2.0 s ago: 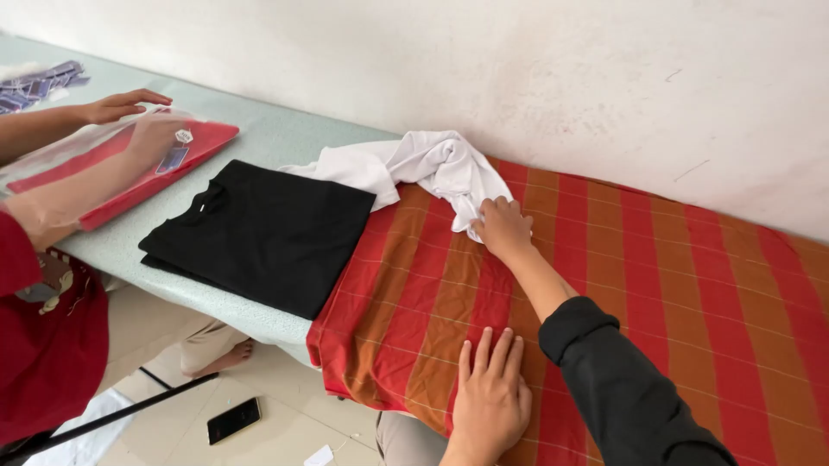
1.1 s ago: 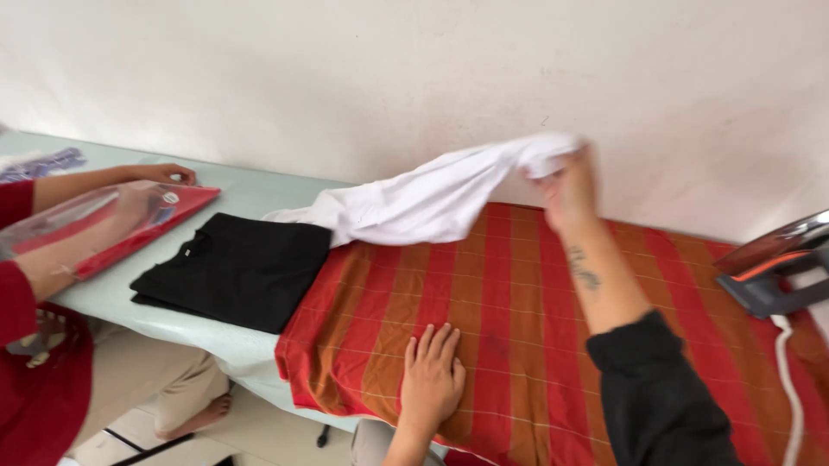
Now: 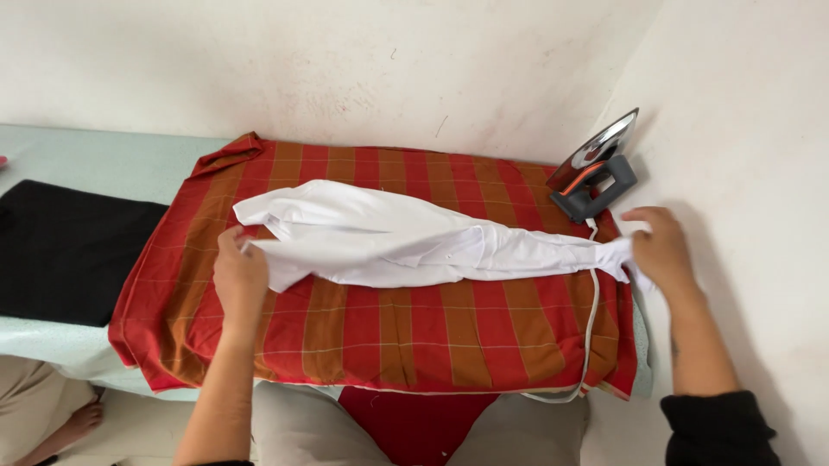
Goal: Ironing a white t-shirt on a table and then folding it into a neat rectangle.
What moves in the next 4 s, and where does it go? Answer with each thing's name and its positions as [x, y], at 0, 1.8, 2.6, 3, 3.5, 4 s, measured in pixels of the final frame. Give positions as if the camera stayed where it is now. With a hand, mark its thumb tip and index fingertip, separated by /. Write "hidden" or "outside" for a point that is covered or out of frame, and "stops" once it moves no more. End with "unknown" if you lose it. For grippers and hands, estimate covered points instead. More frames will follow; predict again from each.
white t-shirt: [408, 243] [462, 177] [390, 292] [388, 289] [391, 296] [446, 240]
left hand: [248, 249]/[241, 231] outside [248, 273]/[224, 238] [191, 245]/[192, 254] [200, 255]/[198, 263] [217, 254]/[224, 262]

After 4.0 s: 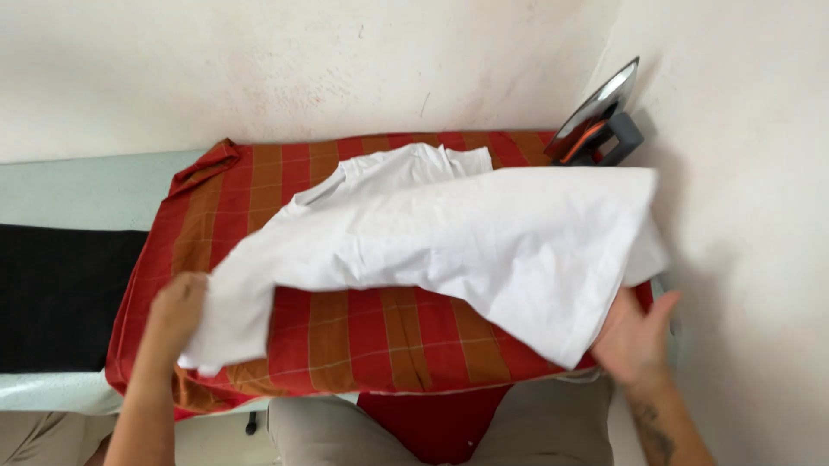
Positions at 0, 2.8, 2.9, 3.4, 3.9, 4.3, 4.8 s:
white t-shirt: [434, 233] [328, 54] [360, 120] [406, 249] [409, 256] stops
left hand: [196, 278]/[206, 284] outside outside [207, 387]/[214, 385] [224, 336]/[195, 327] [236, 275]/[218, 282] [197, 312]/[183, 325]
right hand: [682, 291]/[603, 249] outside [800, 104]/[773, 93] [649, 302]/[663, 326] [651, 322]/[658, 340] [644, 323]/[647, 338] [661, 329]/[647, 340]

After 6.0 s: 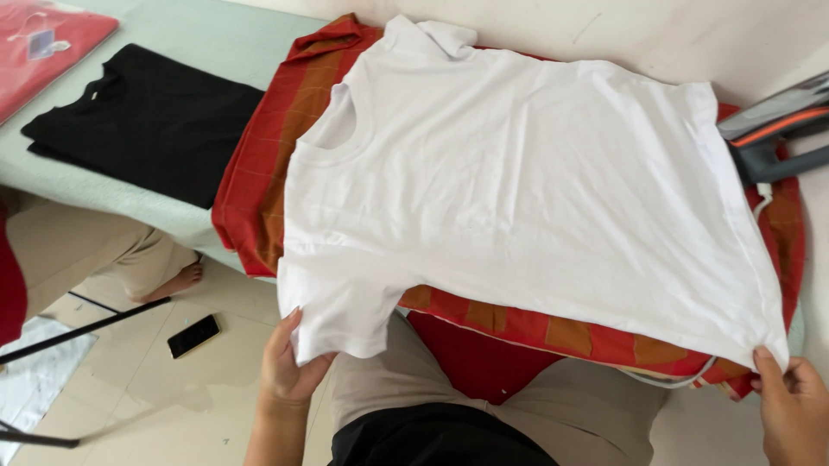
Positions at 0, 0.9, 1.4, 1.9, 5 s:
left hand: [299, 310]/[318, 284] [366, 349]/[367, 342] [367, 341]/[368, 319] [388, 347]/[390, 320] [317, 261]/[313, 264]
right hand: [763, 348]/[761, 369] [767, 340]/[773, 353] stops

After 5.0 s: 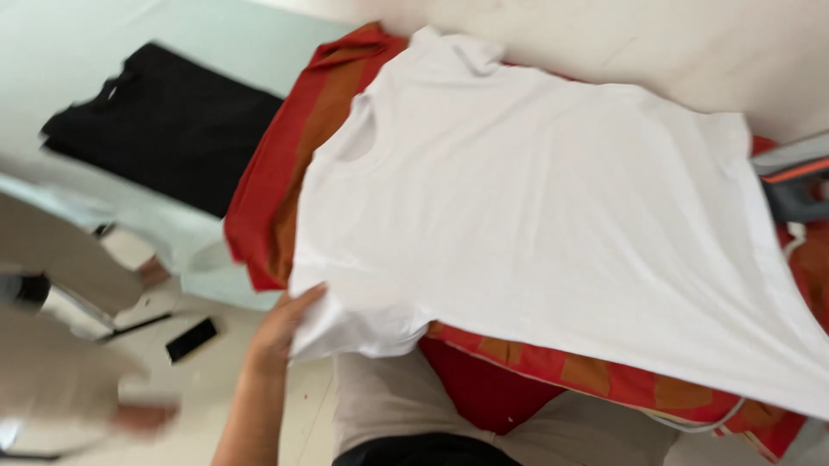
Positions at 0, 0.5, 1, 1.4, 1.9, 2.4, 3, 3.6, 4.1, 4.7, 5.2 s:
white t-shirt: [525, 214] [533, 153] outside [550, 140] [528, 174] [531, 182] [527, 187] [527, 198] [522, 182] [529, 198] [529, 196]
left hand: [328, 279]/[323, 279] [341, 58]/[337, 72] outside [310, 96]/[313, 103] [343, 240]/[335, 237] [339, 273]/[326, 274] [341, 103]/[338, 108] [316, 98]/[308, 92] [345, 177]/[320, 183] [306, 260]/[304, 262] [292, 251]/[292, 268]

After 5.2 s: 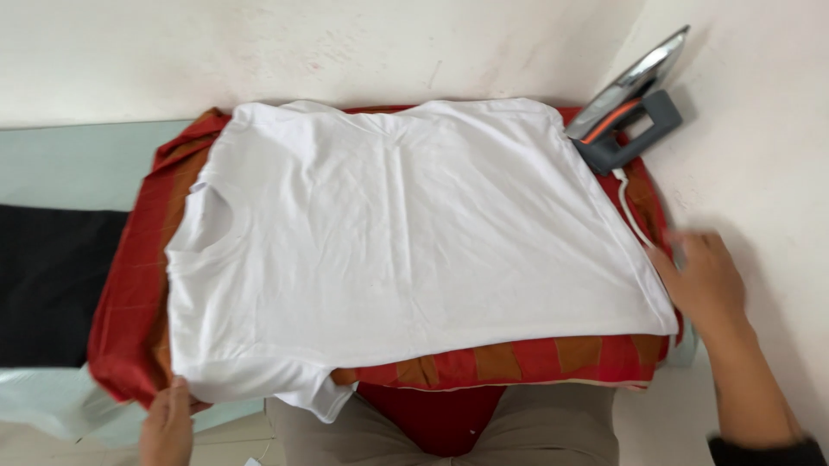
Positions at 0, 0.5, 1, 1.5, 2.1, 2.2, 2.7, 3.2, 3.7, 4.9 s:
gray and orange clothes iron: [628, 110] [636, 104] [549, 248] [589, 262] [594, 297] [591, 276] [517, 313] [475, 291] [412, 283] [257, 290]
left hand: [178, 379]/[190, 394] [191, 354]/[178, 389] [190, 334]/[163, 333] [272, 301]/[242, 277] [240, 293]/[212, 270] [238, 294]/[211, 270] [233, 295]/[209, 280] [190, 311]/[166, 307] [174, 308]/[167, 314] [184, 336]/[156, 293]
right hand: [650, 248]/[668, 241] [646, 99]/[654, 96] [523, 233]/[550, 213] [550, 244]/[596, 238] [568, 293]/[605, 279] [556, 265]/[605, 263] [498, 320]/[520, 289] [450, 299]/[473, 266] [379, 287]/[412, 263] [191, 299]/[235, 270]

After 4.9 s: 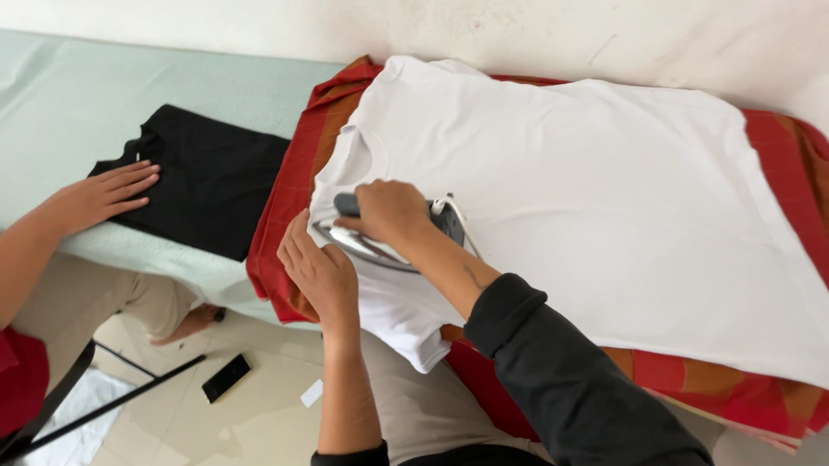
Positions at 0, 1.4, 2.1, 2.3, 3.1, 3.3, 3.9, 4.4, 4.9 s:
gray and orange clothes iron: [386, 233] [670, 268] [578, 233] [523, 235] [463, 193] [469, 183] [591, 203] [724, 227] [715, 327]
left hand: [320, 257]/[308, 214] [360, 226]/[326, 209] [463, 232]/[429, 208] [458, 231]/[424, 204] [446, 237]/[419, 206] [448, 237]/[421, 208] [448, 239]/[422, 208] [447, 237]/[420, 207] [431, 229]/[406, 202]
right hand: [336, 226]/[371, 210] [637, 248]/[670, 235] [549, 206]/[583, 199] [495, 215]/[523, 200] [432, 173]/[454, 161] [439, 157]/[462, 154] [572, 161]/[602, 160] [705, 185]/[738, 191] [692, 321]/[723, 296]

